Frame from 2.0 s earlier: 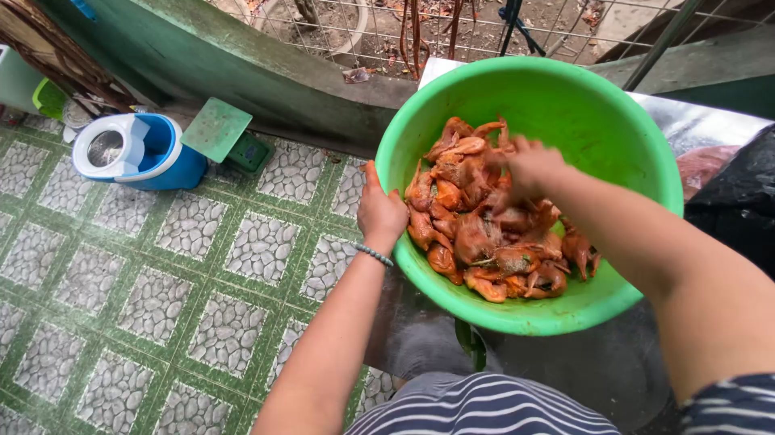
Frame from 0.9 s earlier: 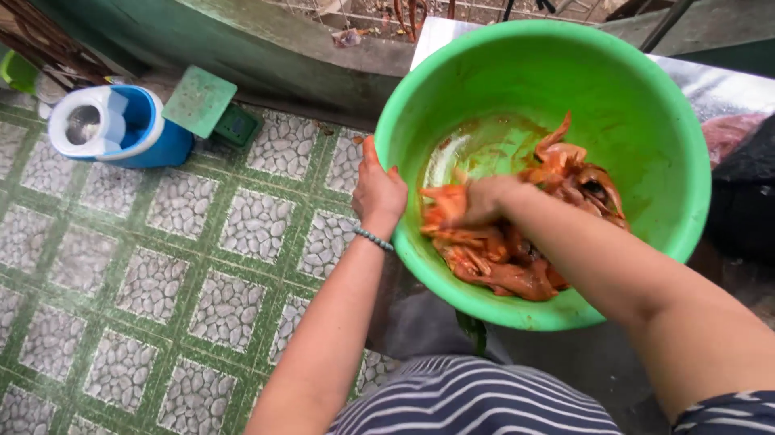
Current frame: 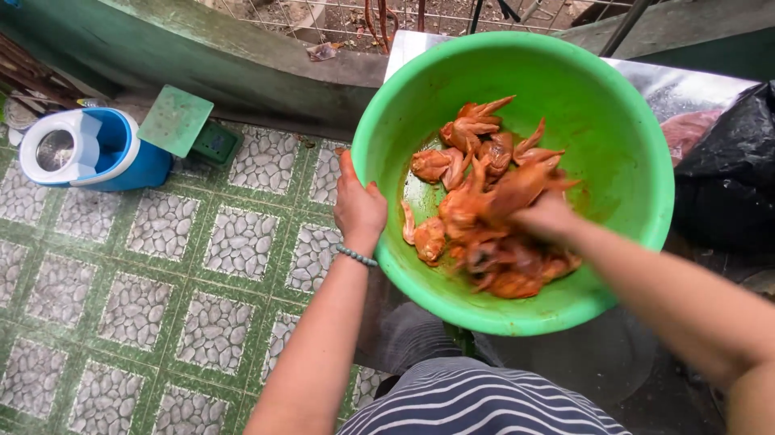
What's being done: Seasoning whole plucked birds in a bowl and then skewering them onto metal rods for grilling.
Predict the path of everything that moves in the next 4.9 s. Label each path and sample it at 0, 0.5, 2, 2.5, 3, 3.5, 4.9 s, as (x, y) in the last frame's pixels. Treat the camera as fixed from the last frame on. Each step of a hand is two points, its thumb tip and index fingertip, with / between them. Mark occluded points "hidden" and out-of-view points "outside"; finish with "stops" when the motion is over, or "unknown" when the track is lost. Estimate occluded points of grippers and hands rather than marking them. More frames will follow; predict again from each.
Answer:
pile of orange marinated birds: (494, 203) (475, 196) (480, 196) (497, 223) (511, 213) (497, 214) (488, 229)
right hand: (505, 216)/(499, 192) (508, 166)/(521, 118) (450, 130)/(467, 101) (521, 208)/(526, 194) (501, 294)/(476, 275) (440, 214)/(425, 176) (433, 171)/(435, 161)

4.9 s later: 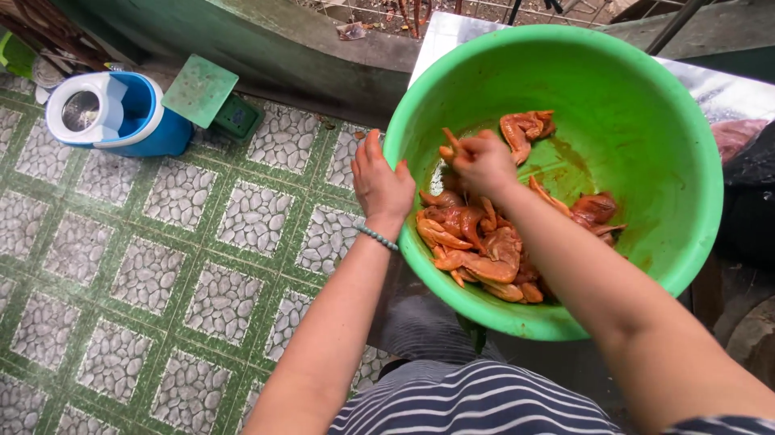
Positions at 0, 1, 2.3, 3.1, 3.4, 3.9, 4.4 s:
pile of orange marinated birds: (509, 224) (527, 224) (503, 214) (487, 186) (483, 189) (505, 205) (523, 206)
left hand: (398, 159)/(372, 132) (474, 196)/(492, 195) (395, 185)/(363, 153) stops
right hand: (456, 160)/(460, 150) (515, 227)/(503, 190) (487, 256)/(452, 217) (475, 206)/(495, 145) (507, 149)/(513, 112) (552, 262)/(534, 251) (436, 254)/(442, 242)

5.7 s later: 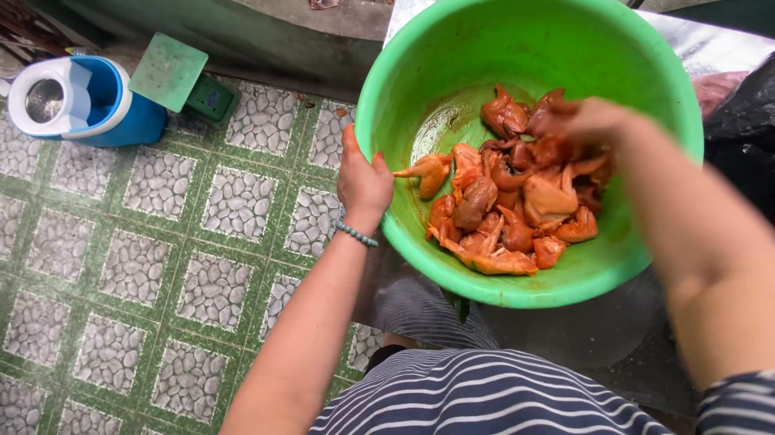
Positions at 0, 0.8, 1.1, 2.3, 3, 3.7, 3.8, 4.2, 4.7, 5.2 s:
green plastic basin: (529, 145) (532, 152) (535, 154) (541, 161) (535, 161) (534, 161) (535, 157) (539, 153) (534, 148) (540, 152)
pile of orange marinated birds: (518, 187) (502, 199) (478, 187) (482, 137) (494, 155) (493, 200) (496, 199) (507, 187) (531, 187) (542, 177)
left hand: (380, 155)/(348, 122) (381, 149)/(352, 119) (385, 149)/(356, 120) (386, 155)/(359, 123) (385, 155)/(358, 124) (382, 152)/(357, 121) (383, 150)/(362, 121) (384, 149)/(358, 117) (385, 147)/(361, 114) (389, 149)/(365, 116)
right hand: (532, 135)/(549, 106) (546, 142)/(558, 185) (508, 130)/(471, 146) (540, 90)/(538, 92) (558, 177)/(562, 156) (471, 233)/(478, 201) (520, 227)/(502, 211) (404, 145)/(413, 145) (542, 207)/(537, 180) (421, 207)/(439, 193)

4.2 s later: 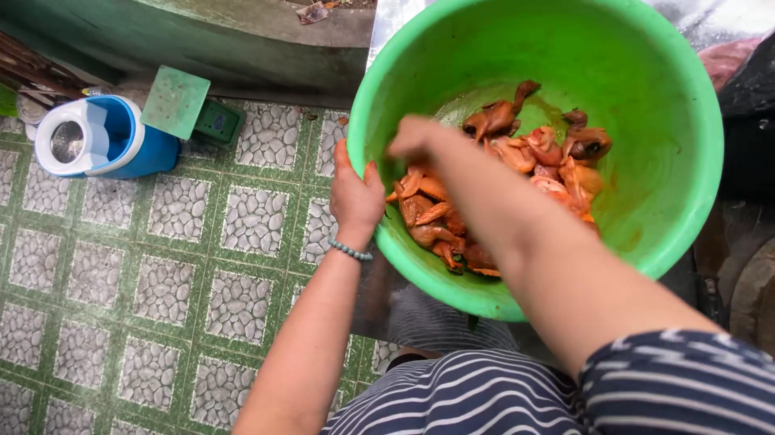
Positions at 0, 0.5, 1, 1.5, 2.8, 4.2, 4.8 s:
green plastic basin: (535, 147) (527, 145) (534, 150) (532, 153) (533, 145) (505, 178) (482, 132)
pile of orange marinated birds: (515, 181) (538, 180) (550, 167) (548, 174) (482, 166) (478, 182) (445, 116)
left hand: (371, 166)/(340, 138) (371, 165)/(343, 135) (375, 165)/(347, 136) (376, 168)/(347, 140) (384, 173)/(354, 143) (414, 275)/(385, 239) (477, 262)/(469, 249)
right hand: (395, 157)/(405, 155) (542, 206)/(535, 178) (417, 219)/(437, 200) (577, 96)/(590, 93) (524, 156)/(482, 172) (606, 253)/(622, 231) outside

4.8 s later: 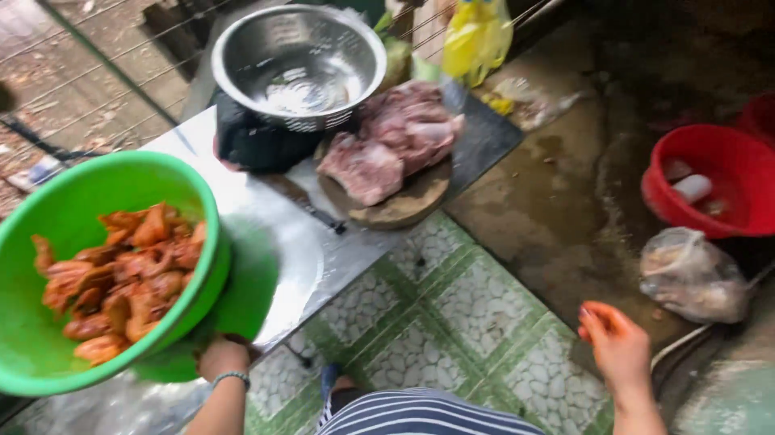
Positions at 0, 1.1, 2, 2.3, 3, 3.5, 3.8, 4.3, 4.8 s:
green leaf sprig: hidden (544, 100) (509, 50) (504, 71) stops
pronged metal grilling skewer: hidden hidden (433, 77) (433, 77) (433, 77) (435, 51) (434, 57) (436, 41) (440, 41)
pronged metal grilling skewer: hidden hidden (436, 75) (436, 75) (436, 75) (439, 52) (437, 57) (438, 41) (443, 40)
left hand: (239, 342)/(229, 340) (543, 91)/(534, 87) (520, 40)/(512, 34) (482, 78)/(471, 70) (503, 53)/(498, 50) (502, 58)/(496, 54) (496, 60)/(490, 57) (458, 29)/(453, 27) (447, 42)/(443, 36)
right hand: (585, 314)/(585, 306) (663, 204)/(659, 207) (560, 28)/(555, 34) (548, 35)/(545, 41) (443, 31)/(443, 33) (420, 13)/(421, 15) (420, 14)/(421, 18) (427, 9)/(427, 11) (438, 7)/(437, 9)

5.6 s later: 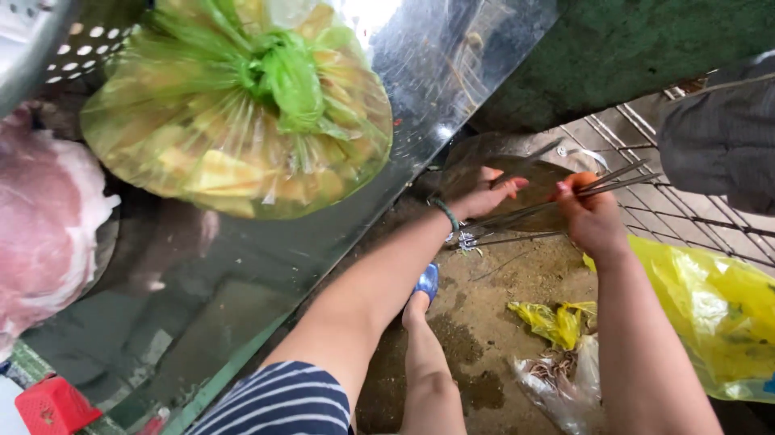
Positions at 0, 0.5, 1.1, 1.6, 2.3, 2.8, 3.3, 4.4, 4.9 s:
pronged metal grilling skewer: (509, 175) (507, 149) (503, 144) (373, 360) outside hidden hidden outside outside
pronged metal grilling skewer: (513, 179) (512, 146) (500, 139) (395, 333) outside outside outside outside outside
left hand: (517, 187)/(517, 194) (493, 167)/(497, 161) (476, 171)/(478, 170) (378, 358)/(378, 345) outside unknown
right hand: (559, 186)/(560, 189) (503, 196)/(503, 187) (534, 155)/(537, 149) (478, 287)/(479, 285) (61, 380)/(80, 372) outside outside outside outside

